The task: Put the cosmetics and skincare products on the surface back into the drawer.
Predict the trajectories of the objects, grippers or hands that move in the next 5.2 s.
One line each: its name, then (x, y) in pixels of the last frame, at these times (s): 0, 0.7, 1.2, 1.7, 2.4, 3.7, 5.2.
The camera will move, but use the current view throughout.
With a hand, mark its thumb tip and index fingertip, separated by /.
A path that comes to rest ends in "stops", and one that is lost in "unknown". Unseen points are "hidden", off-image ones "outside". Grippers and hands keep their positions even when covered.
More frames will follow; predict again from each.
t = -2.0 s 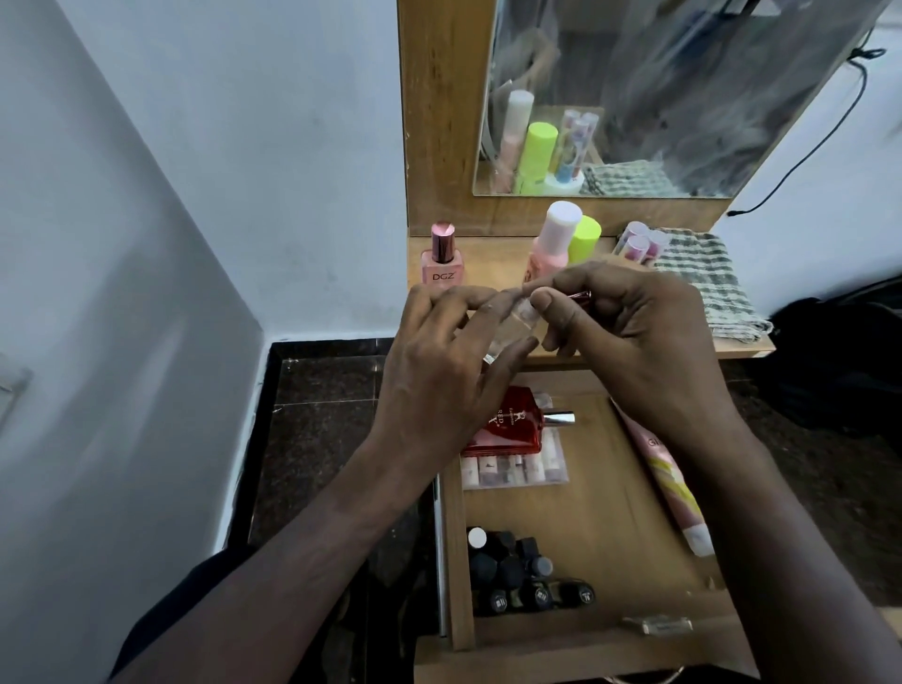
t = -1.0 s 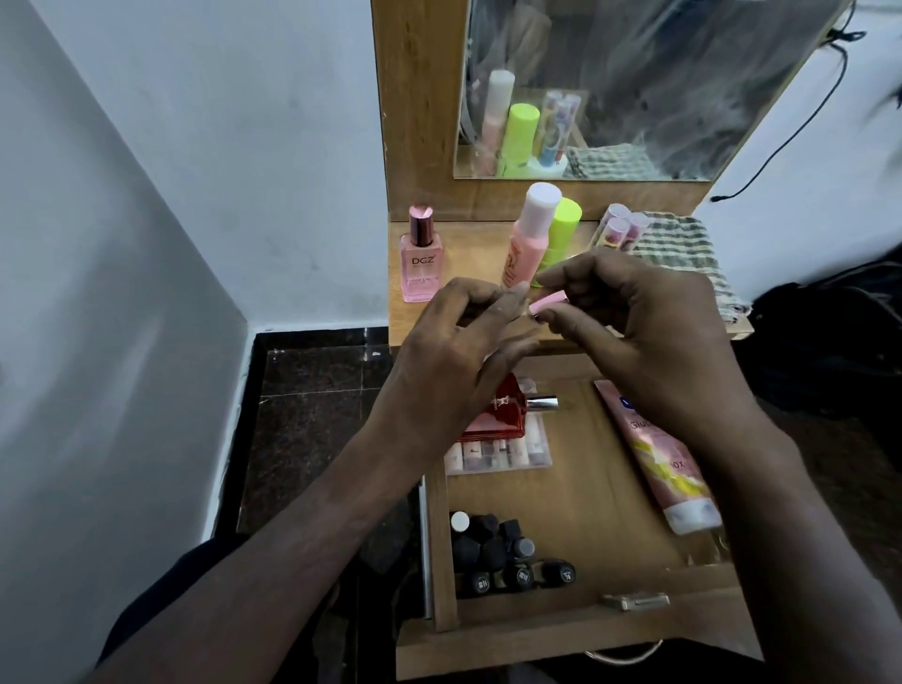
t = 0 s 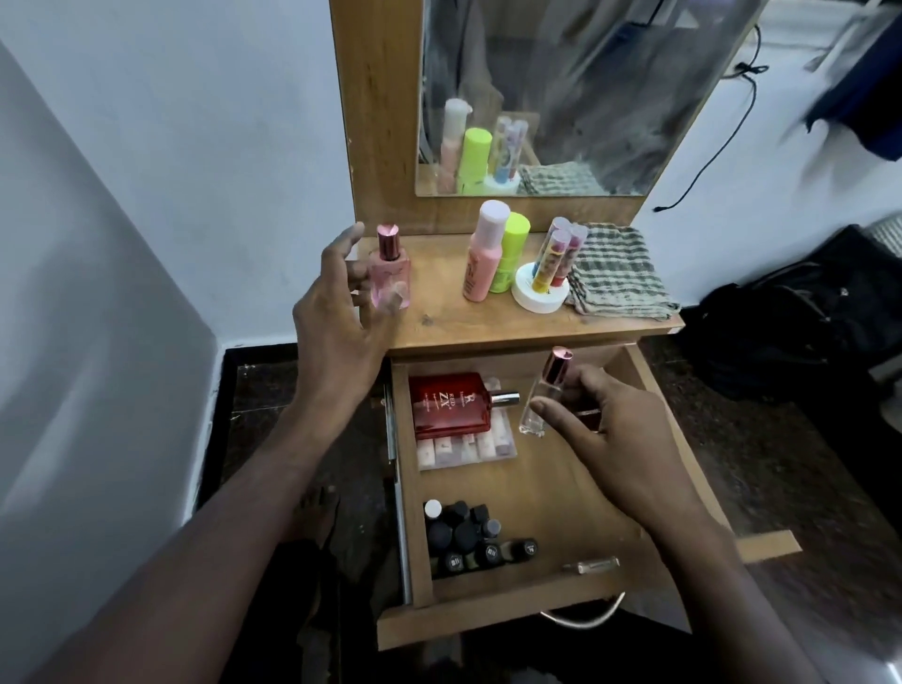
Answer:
clear glass perfume bottle: (543, 399) (624, 481) (614, 501) (607, 499) (620, 502) stops
metallic pink perfume cap: (557, 365) (598, 435) (585, 463) (581, 465) (589, 461) stops
pink glass perfume bottle: (389, 275) (561, 459) (560, 508) (569, 510) (590, 503) stops
pink bottle with pale cap: (485, 251) (485, 251) (485, 251) (485, 251) (485, 251) (491, 364) (552, 408)
lime green bottle: (509, 252) (509, 252) (509, 252) (509, 252) (509, 252) (555, 365) (569, 408)
left hand: (408, 286)/(357, 230) (569, 462)/(574, 397) (565, 492)/(557, 446) (554, 533)/(555, 484) (559, 471)/(557, 432) (513, 394)/(480, 292) (560, 411)/(550, 343)
right hand: (534, 402)/(545, 390) (584, 471)/(593, 409) (575, 495)/(594, 445) (589, 511)/(575, 447) (603, 459)/(603, 408) (553, 362)/(555, 325) (564, 499)/(602, 475)

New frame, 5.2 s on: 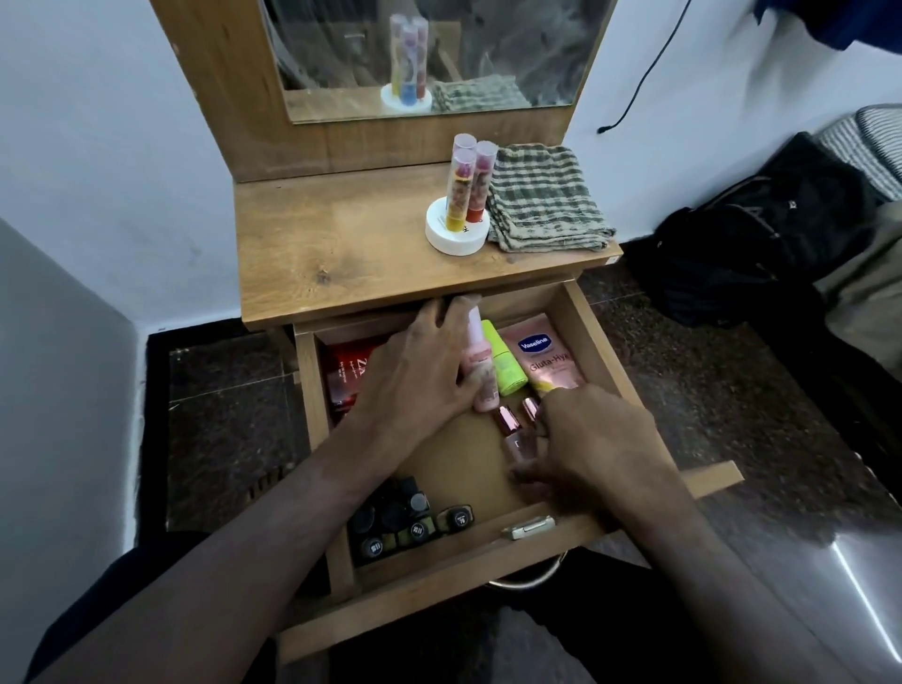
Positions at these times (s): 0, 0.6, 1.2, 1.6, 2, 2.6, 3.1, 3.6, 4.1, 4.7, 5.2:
pink bottle with pale cap: (478, 361) (472, 413) (465, 376) (473, 378) (460, 369) stops
yellow lip balm tube: (459, 190) (459, 190) (459, 190) (459, 190) (459, 190) (455, 199) (371, 411) (343, 445) (343, 456) (347, 464) (347, 464)
red lip balm tube: (481, 182) (481, 182) (481, 182) (481, 182) (481, 182) (488, 199) (414, 409) (370, 448) (372, 458) stops
blue lip balm tube: (462, 144) (462, 144) (462, 144) (462, 144) (462, 144) (462, 144) (462, 144) (462, 144) (462, 144) (462, 144) (480, 180)
left hand: (492, 362)/(475, 287) (491, 377)/(470, 329) (483, 398)/(462, 315) (497, 407)/(472, 325) (467, 274)/(448, 251) (459, 194)/(442, 172) (358, 408)/(364, 369) (361, 456)/(354, 427) (354, 465)/(357, 427) (431, 297)/(424, 224) (473, 275)/(428, 241)
right hand: (502, 456)/(543, 425) (498, 405)/(525, 397) (467, 411)/(495, 378) (481, 402)/(510, 382) (535, 220)/(548, 192) (504, 178)/(513, 167) (419, 402)/(416, 381) (370, 458)/(367, 437) (360, 474)/(364, 450) (485, 225)/(506, 160) (490, 177)/(508, 154)

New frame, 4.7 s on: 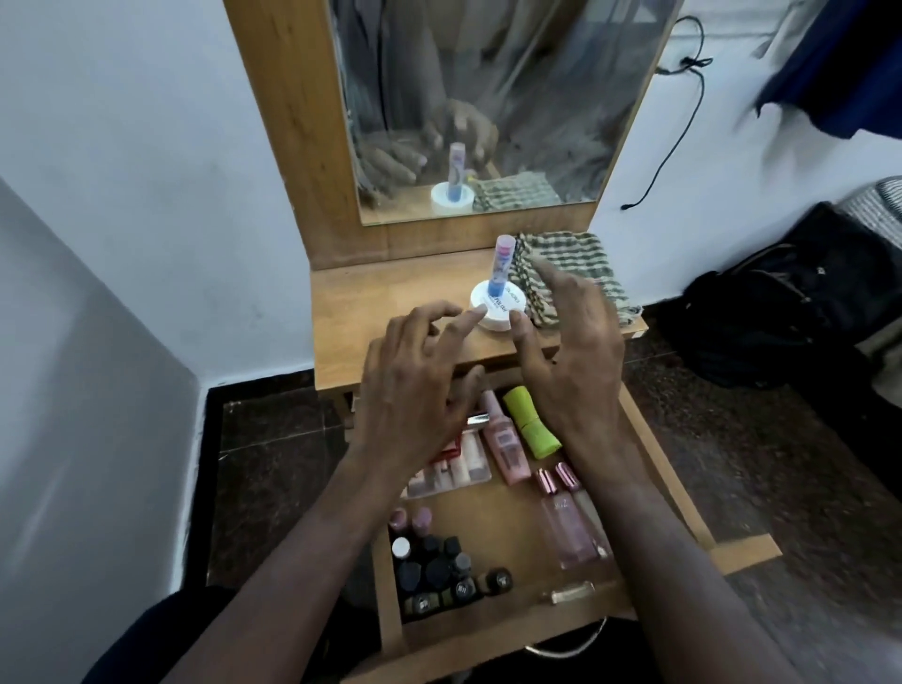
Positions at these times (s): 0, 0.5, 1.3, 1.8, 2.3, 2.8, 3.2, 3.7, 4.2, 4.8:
blue lip balm tube: (500, 267) (521, 276) (449, 509) (443, 519) (450, 521) stops
round white jar: (498, 305) (490, 314) (435, 356) (435, 356) (477, 395) (501, 500) (494, 528) (496, 544) stops
wooden drawer with metal handle: (510, 508) (510, 508) (510, 508) (510, 508) (510, 508) (510, 508) (510, 508) (510, 508) (526, 510) (523, 493)
left hand: (475, 369)/(470, 308) (512, 350)/(472, 320) (458, 380)/(406, 317) (460, 378)/(405, 311) (487, 425)/(454, 335) (474, 389)/(466, 356) (458, 373)/(451, 347) (452, 394)/(444, 361) (438, 570)/(360, 463) (485, 672)/(362, 463)
right hand: (523, 310)/(541, 258) (528, 272)/(542, 254) (458, 507)/(451, 478) (457, 514)/(436, 484) (526, 423)/(521, 410) (508, 482)/(515, 464) (495, 509)/(499, 492) (508, 495)/(506, 484) (710, 477)/(681, 451) (651, 569)/(677, 468)

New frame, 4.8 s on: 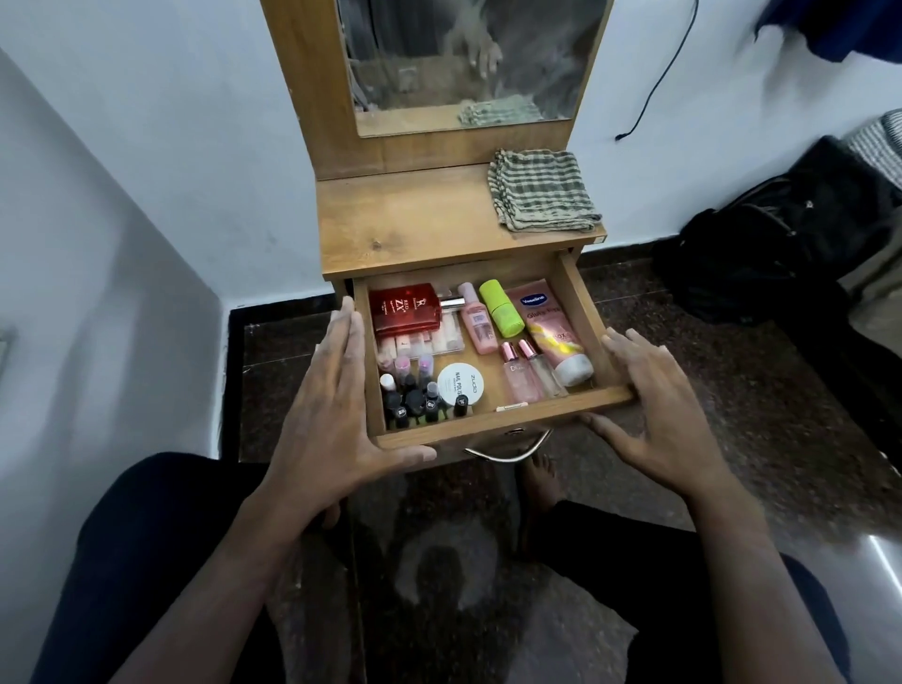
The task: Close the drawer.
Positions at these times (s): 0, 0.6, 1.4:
wooden drawer with metal handle: (486, 358) (465, 310) (450, 279)
left hand: (442, 455)/(355, 314) (409, 327)/(324, 235) (393, 269)/(324, 212)
right hand: (582, 414)/(609, 337) (551, 319)/(557, 266) (527, 259)/(562, 230)

